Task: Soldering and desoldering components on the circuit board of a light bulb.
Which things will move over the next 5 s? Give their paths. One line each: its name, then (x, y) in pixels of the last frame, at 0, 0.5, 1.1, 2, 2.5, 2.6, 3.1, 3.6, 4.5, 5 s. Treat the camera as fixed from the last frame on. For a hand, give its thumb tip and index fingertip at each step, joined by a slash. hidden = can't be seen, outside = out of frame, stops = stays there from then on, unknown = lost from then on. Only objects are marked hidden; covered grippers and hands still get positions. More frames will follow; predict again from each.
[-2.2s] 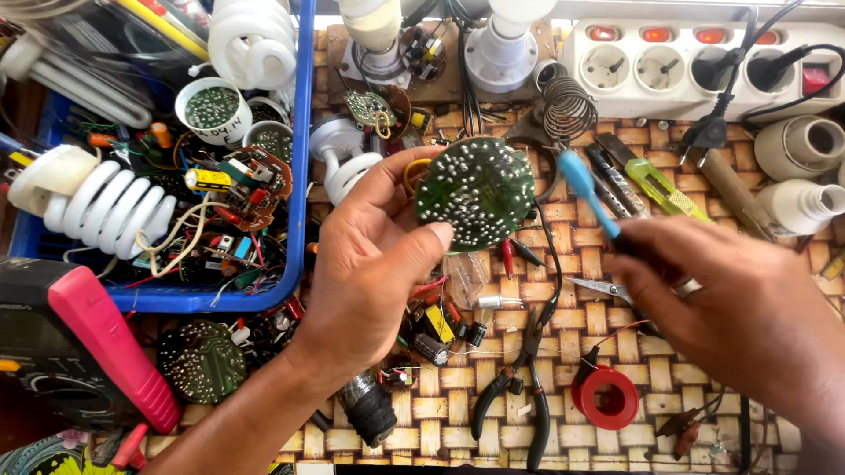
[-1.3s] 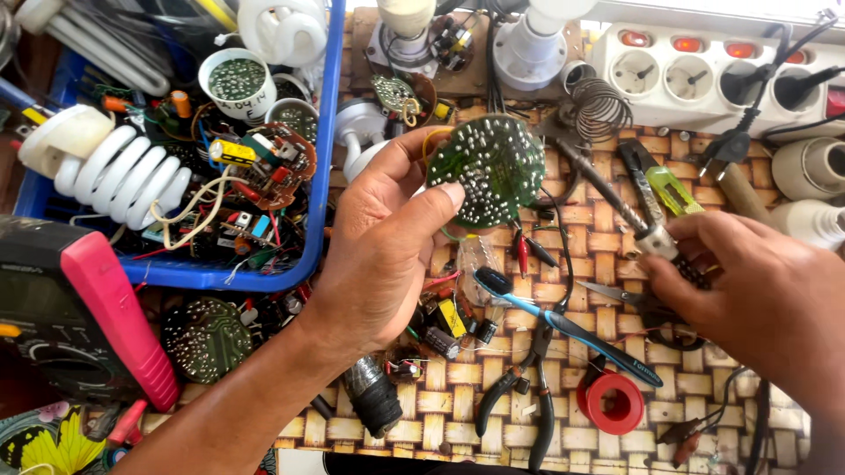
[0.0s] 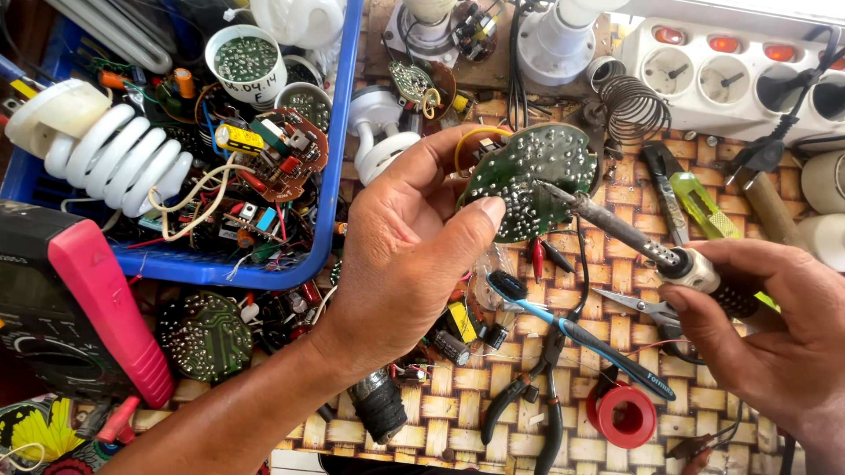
right hand: (667, 296)/(696, 248) (669, 295)/(692, 248) (669, 299)/(702, 250) (684, 280)/(678, 239) (661, 284)/(687, 240) (663, 284)/(690, 239) (658, 283)/(694, 238) (660, 278)/(693, 239) (675, 286)/(703, 237) (667, 291)/(699, 241)

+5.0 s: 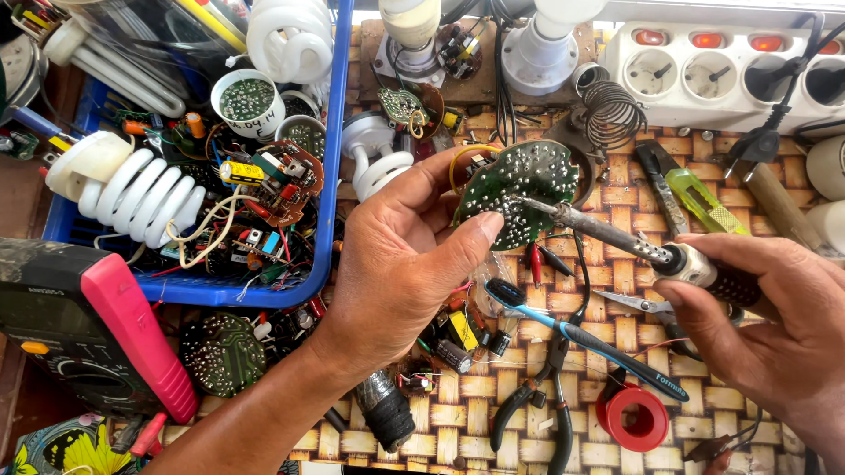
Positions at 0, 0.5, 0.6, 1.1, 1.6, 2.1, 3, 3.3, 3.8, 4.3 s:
round green circuit board with yellow wire: (516, 194) (517, 194) (519, 196) (519, 191) (519, 183) (509, 193) (500, 209) stops
left hand: (494, 223)/(487, 153) (491, 222)/(487, 157) (493, 220)/(489, 156) (493, 221)/(485, 153) (495, 219)/(482, 143) (485, 205)/(481, 156) (485, 204)/(489, 169) (492, 212)/(487, 172) (491, 210)/(495, 175) (491, 209)/(495, 174)
right hand: (663, 290)/(691, 239) (668, 294)/(690, 240) (669, 293)/(694, 240) (671, 292)/(694, 238) (664, 290)/(689, 241) (661, 289)/(689, 242) (663, 299)/(687, 245) (663, 299)/(688, 243) (664, 297)/(698, 239) (669, 301)/(708, 242)

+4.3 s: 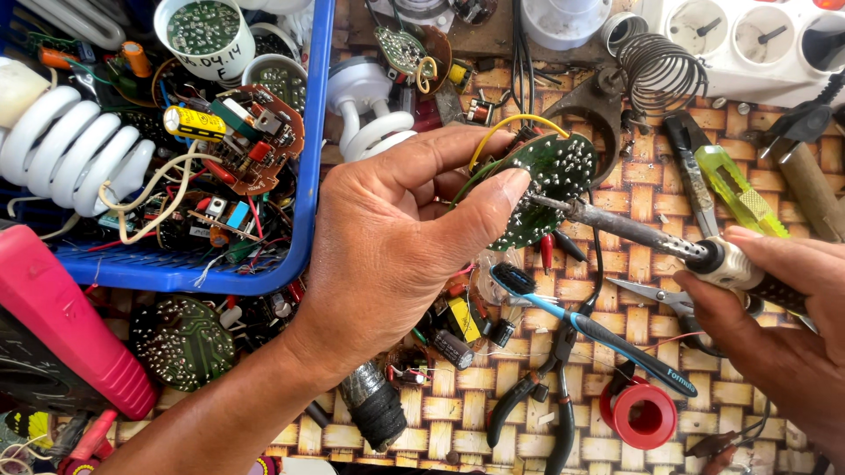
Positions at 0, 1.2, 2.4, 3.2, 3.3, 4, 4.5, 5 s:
right hand: (692, 292)/(747, 230) (701, 304)/(750, 230) (696, 294)/(752, 228) (681, 290)/(724, 232) (682, 293)/(725, 233) (683, 290)/(721, 235) (683, 286)/(725, 231) (684, 285)/(739, 230)

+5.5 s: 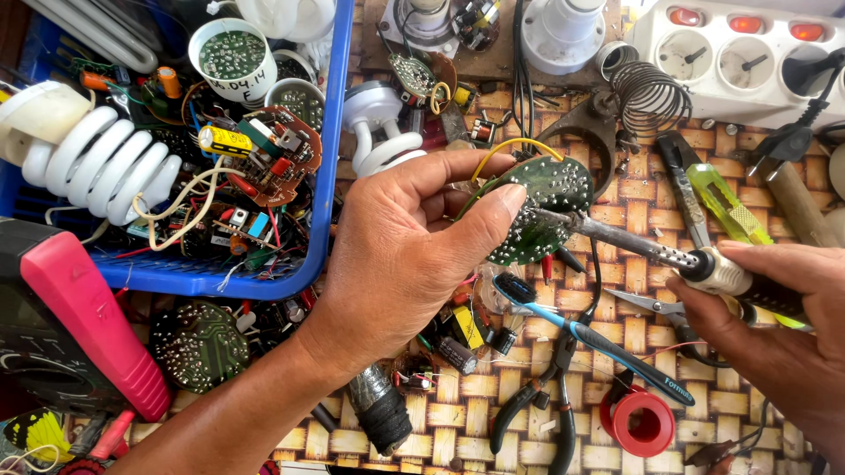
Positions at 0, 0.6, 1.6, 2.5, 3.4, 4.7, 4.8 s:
soldering iron: (687, 261) (685, 265) (683, 264) (682, 263) (681, 260) (706, 261) (707, 261)
right hand: (678, 296)/(734, 241) (678, 294)/(739, 244) (668, 298)/(701, 256) (671, 297)/(700, 254) (673, 295)/(708, 251) (696, 293)/(727, 244) (698, 294)/(727, 246)

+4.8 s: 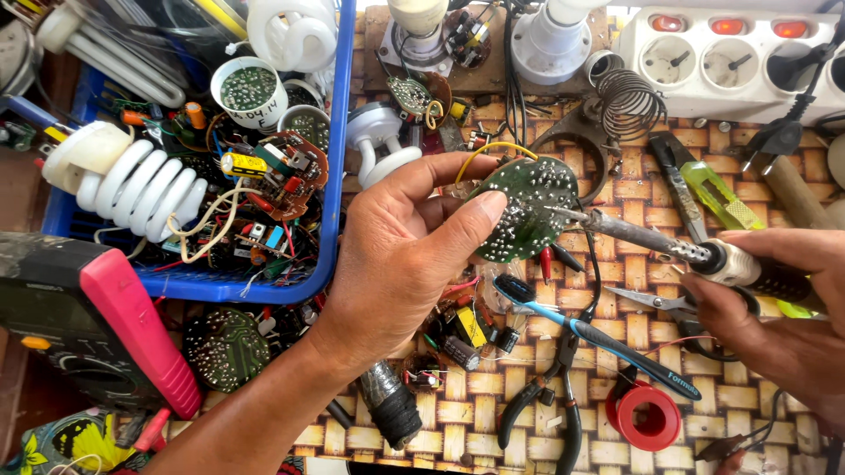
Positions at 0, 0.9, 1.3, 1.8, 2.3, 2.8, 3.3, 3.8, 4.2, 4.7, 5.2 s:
round green circuit board with yellow wire: (520, 210) (535, 185) (539, 185) (543, 189) (543, 187) (544, 188) (541, 187) (539, 188) (540, 188) (532, 184) (530, 185)
soldering iron: (700, 255) (701, 256) (692, 254) (690, 257) (693, 258) (689, 259) (689, 260) (686, 259) stops
left hand: (499, 204)/(502, 167) (497, 204)/(488, 163) (500, 209)/(488, 162) (505, 216)/(490, 166) (507, 220)/(486, 165) (506, 222)/(486, 165) (501, 220)/(481, 165) (503, 217)/(482, 166) (503, 216)/(482, 167) (496, 215)/(473, 161) (496, 212)/(476, 163)
right hand: (692, 288)/(719, 239) (698, 295)/(723, 247) (689, 289)/(719, 239) (684, 292)/(714, 237) (689, 298)/(716, 241) (683, 293)/(712, 238) (684, 295)/(717, 238) (680, 290)/(705, 242) (686, 293)/(719, 234) (670, 285)/(704, 240) (677, 281)/(740, 242)

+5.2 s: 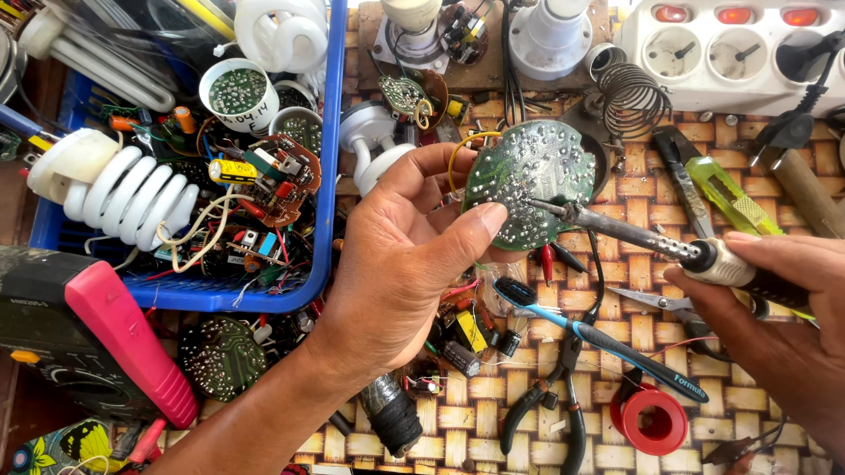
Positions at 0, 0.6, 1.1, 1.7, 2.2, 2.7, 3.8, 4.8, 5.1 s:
round green circuit board with yellow wire: (529, 185) (528, 185) (530, 187) (530, 189) (521, 169) (517, 174) (527, 190) (528, 198) (527, 200)
soldering iron: (689, 252) (690, 251) (695, 253) (698, 252) (720, 247) (700, 255) (694, 262) (682, 265) (682, 265)
left hand: (494, 213)/(473, 162) (495, 217)/(467, 164) (495, 214)/(471, 161) (497, 214)/(476, 163) (485, 207)/(457, 145) (485, 207)/(459, 157) (489, 207)/(486, 167) (494, 211)/(498, 166) (495, 210)/(499, 169)
right hand: (683, 279)/(749, 239) (683, 281)/(755, 239) (685, 285)/(756, 242) (690, 279)/(763, 242) (704, 281)/(767, 228) (689, 295)/(736, 241) (688, 293)/(733, 241) (681, 300)/(725, 242) (676, 295)/(711, 243)

